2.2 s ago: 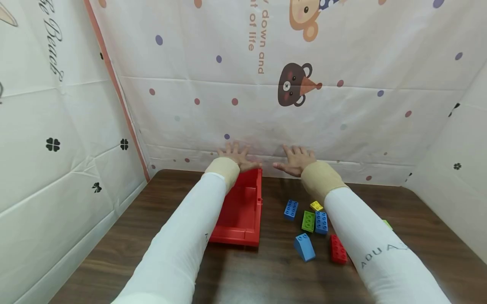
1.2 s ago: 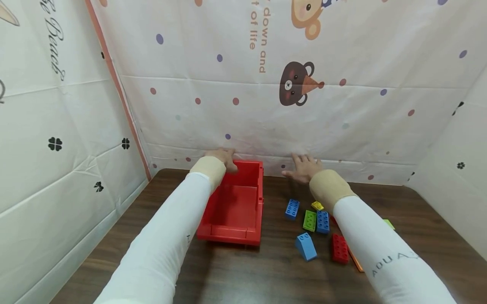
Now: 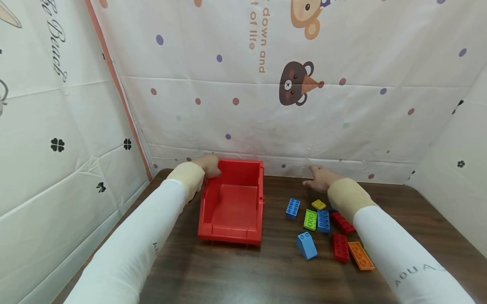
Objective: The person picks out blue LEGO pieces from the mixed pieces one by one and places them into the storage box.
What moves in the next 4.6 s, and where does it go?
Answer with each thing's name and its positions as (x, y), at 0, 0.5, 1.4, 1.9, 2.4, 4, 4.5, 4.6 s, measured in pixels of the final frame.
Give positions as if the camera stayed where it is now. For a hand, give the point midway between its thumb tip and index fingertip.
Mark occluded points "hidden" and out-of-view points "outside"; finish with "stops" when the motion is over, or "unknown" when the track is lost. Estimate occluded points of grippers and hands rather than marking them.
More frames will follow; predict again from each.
blue 2x4 LEGO plate: hidden (336, 205) (336, 205) (336, 205) (336, 205) (340, 199) (334, 189) (334, 188)
right hand: (311, 175) (324, 178) (340, 190) (340, 192) (340, 196) (344, 195) (339, 186) (338, 185)

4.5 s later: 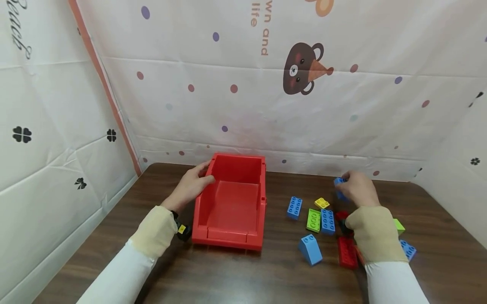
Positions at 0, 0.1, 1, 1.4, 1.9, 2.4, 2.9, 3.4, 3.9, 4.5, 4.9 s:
blue 2x4 LEGO plate: (341, 188) (340, 187) (330, 172) (322, 167) (309, 163) (300, 162) (288, 161) (272, 169) (260, 176) (243, 192) (237, 202)
right hand: (345, 185) (344, 183) (334, 169) (325, 164) (310, 162) (300, 160) (287, 160) (270, 169) (258, 178) (240, 196) (233, 206)

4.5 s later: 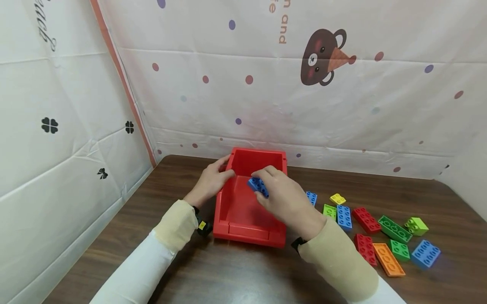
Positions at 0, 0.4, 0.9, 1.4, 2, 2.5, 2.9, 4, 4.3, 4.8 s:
blue 2x4 LEGO plate: (259, 186) (252, 195) (247, 203) (246, 209) (247, 215) stops
right hand: (254, 190) (248, 200) (246, 212) (245, 216) (247, 222) stops

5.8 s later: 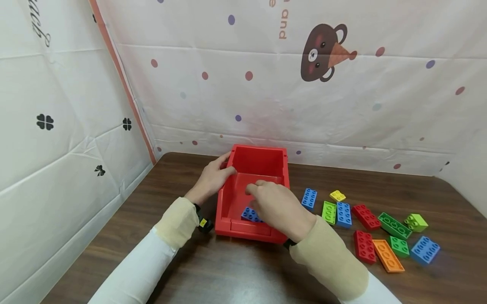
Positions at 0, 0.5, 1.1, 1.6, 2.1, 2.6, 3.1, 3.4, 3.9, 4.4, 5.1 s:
right hand: (250, 207) (257, 197) (270, 186) (282, 180) (291, 177) (297, 178) (300, 181) (302, 181) (305, 186) (306, 188) (307, 190)

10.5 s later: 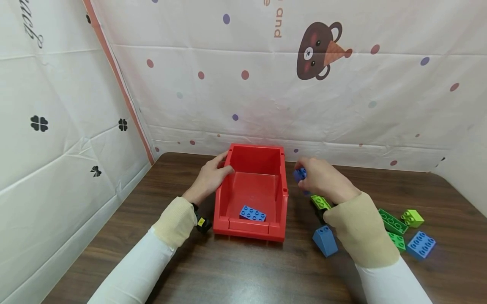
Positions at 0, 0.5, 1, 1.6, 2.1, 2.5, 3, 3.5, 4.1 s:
blue 2x4 LEGO brick: (302, 177) (300, 173) (297, 169) (290, 168) (279, 169) (271, 168) (262, 175) (255, 184) (252, 190)
right hand: (299, 179) (298, 176) (295, 171) (287, 170) (277, 171) (269, 171) (259, 181) (253, 190) (250, 195)

